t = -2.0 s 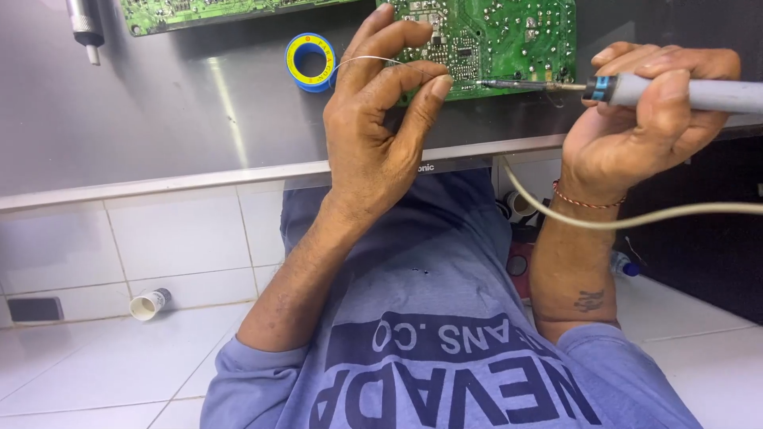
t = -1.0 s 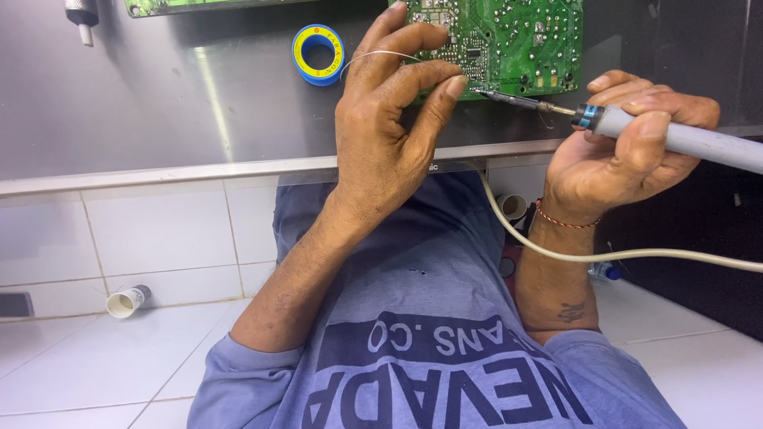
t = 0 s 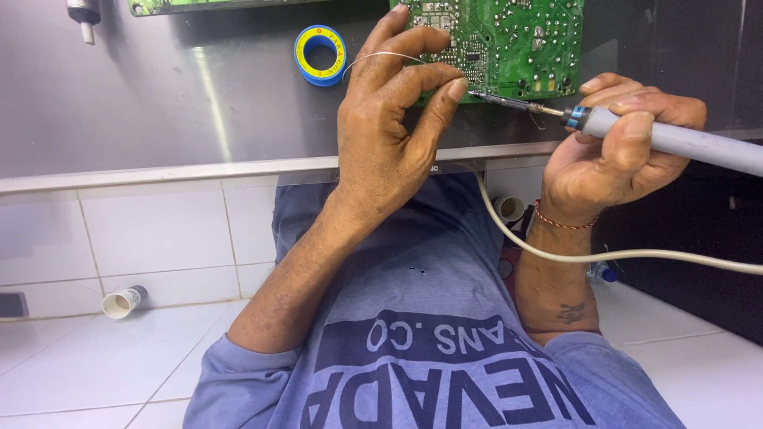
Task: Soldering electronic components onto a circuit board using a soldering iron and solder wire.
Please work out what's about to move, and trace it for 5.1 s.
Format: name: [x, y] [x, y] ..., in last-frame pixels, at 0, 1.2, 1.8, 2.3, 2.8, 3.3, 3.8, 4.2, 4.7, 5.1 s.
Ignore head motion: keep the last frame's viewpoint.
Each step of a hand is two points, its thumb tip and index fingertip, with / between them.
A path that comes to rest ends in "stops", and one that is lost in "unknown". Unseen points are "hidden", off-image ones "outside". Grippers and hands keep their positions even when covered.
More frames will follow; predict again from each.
grey soldering iron: [602, 122] [620, 121] [614, 123] [610, 122] [606, 120] [607, 122] [616, 123] [623, 123] [622, 125] [615, 125]
thin solder wire: [398, 54] [402, 58] [402, 59] [402, 59] [402, 59] [403, 60] [407, 65] stops
left hand: [456, 82]/[460, 77] [461, 82]/[466, 76] [466, 85]/[467, 79] [463, 85]/[466, 78] [465, 85]/[467, 80] [465, 85]/[467, 80] [470, 87]/[472, 79] [470, 88]/[473, 79] stops
right hand: [635, 118]/[628, 115] [658, 114]/[649, 115] [649, 115]/[640, 116] [641, 114]/[635, 116] [638, 117]/[633, 113] [640, 117]/[631, 115] [651, 116]/[639, 118] [660, 115]/[647, 118] [654, 121]/[644, 118] [647, 120]/[641, 117]

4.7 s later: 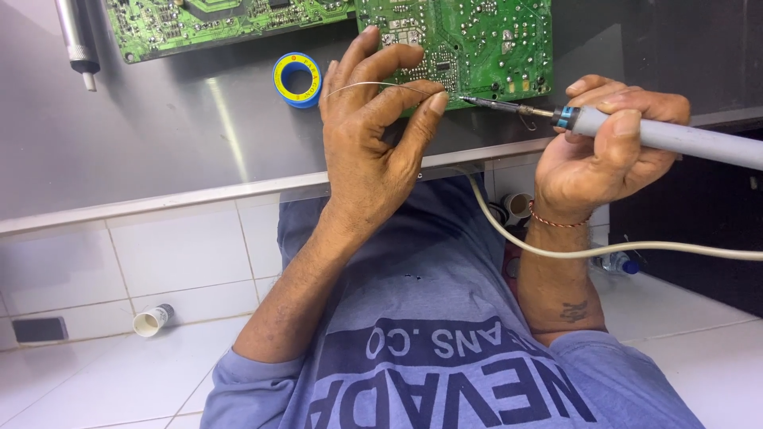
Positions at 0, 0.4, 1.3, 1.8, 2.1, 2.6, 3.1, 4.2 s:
grey soldering iron: [593, 122] [586, 122] [583, 121] [582, 119] [583, 121] [584, 121] [584, 121] [623, 110]
right hand: [621, 115]/[615, 113] [614, 115]/[612, 112] [608, 116]/[608, 113] [604, 113]/[605, 111] [610, 115]/[608, 113] [610, 115]/[608, 114] [611, 114]/[608, 113] [658, 100]/[650, 100]

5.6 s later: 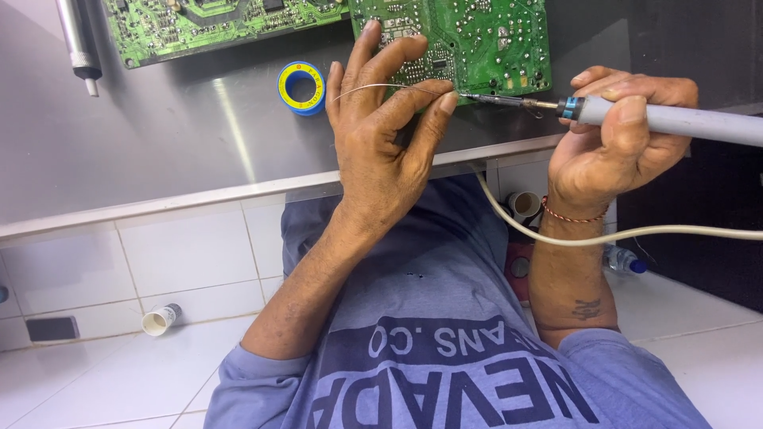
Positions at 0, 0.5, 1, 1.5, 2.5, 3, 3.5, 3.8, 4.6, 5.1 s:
grey soldering iron: [597, 111] [599, 110] [636, 106] [614, 110] [605, 113] stops
right hand: [629, 100]/[618, 100] [632, 101]/[625, 99] [679, 92]/[653, 90] [652, 98]/[640, 98] [636, 105]/[631, 100] [634, 104]/[628, 101] stops

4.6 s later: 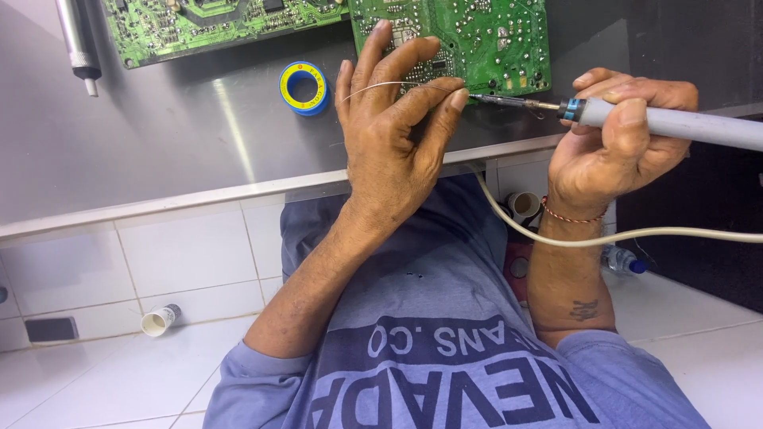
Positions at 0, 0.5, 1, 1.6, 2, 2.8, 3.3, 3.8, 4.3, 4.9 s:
grey soldering iron: [598, 113] [598, 114] [599, 113] [598, 115] [593, 113] [593, 110] [601, 112] [595, 111] [603, 113] [660, 93]
thin solder wire: [395, 82] [390, 76] [387, 75] [383, 75] [377, 75] [379, 74] [382, 77] [386, 77] stops
left hand: [460, 97]/[463, 89] [452, 93]/[457, 90] stops
right hand: [626, 104]/[623, 103] [629, 106]/[623, 106] [627, 104]/[622, 105] [629, 104]/[622, 107] [620, 104]/[620, 104] [623, 99]/[617, 104] [632, 102]/[626, 104] [623, 99]/[619, 103] [636, 103]/[627, 105] [695, 83]/[678, 78]

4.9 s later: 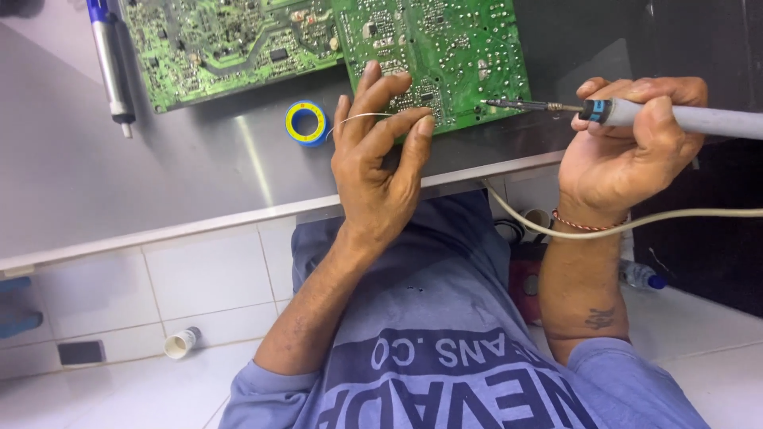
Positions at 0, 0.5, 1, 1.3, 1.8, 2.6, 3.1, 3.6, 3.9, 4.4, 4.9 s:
grey soldering iron: [624, 113] [627, 117] [622, 115] [627, 94] [627, 82] [605, 90] [589, 113] [581, 114] [576, 113] stops
thin solder wire: [374, 113] [346, 126] [254, 96] [298, 61] [315, 39] [329, 77] [364, 93] [368, 93] stops
left hand: [427, 122]/[432, 121] [381, 126]/[387, 121] [291, 92]/[284, 86] [354, 81]/[335, 69] [359, 65]/[315, 1] [390, 86]/[371, 99] [431, 102]/[430, 105] stops
right hand: [652, 104]/[640, 99] [656, 105]/[640, 108] [647, 104]/[632, 103] [654, 79]/[642, 91] [655, 68]/[647, 72] [628, 72]/[629, 82] [608, 95]/[614, 102] [601, 96]/[608, 105] [595, 98]/[603, 103] stops

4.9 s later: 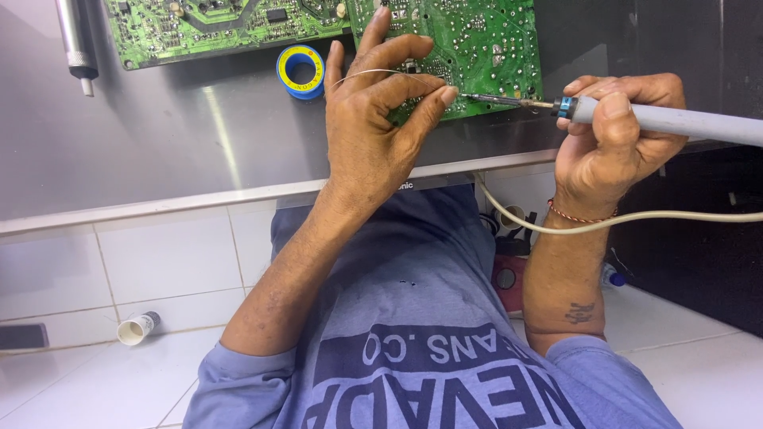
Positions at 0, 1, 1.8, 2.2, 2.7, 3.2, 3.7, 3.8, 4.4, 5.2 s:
grey soldering iron: [590, 110] [596, 107] [585, 105] [585, 106] [587, 102] [586, 101] [580, 103] [578, 103] [575, 101] [584, 101]
thin solder wire: [384, 70] [383, 63] [384, 62] [384, 62] [383, 57] [385, 52] stops
left hand: [451, 92]/[448, 96] [449, 82]/[447, 83] [449, 81]/[446, 83] [449, 79]/[446, 81] [448, 76]/[443, 76] [446, 71]/[449, 68] stops
right hand: [612, 95]/[614, 101] [623, 89]/[625, 96] [605, 91]/[608, 96] [606, 93]/[608, 98] [611, 90]/[614, 95] [608, 90]/[609, 96] [597, 95]/[603, 98] [597, 93]/[600, 96] [593, 90]/[596, 95] [605, 92]/[605, 94]

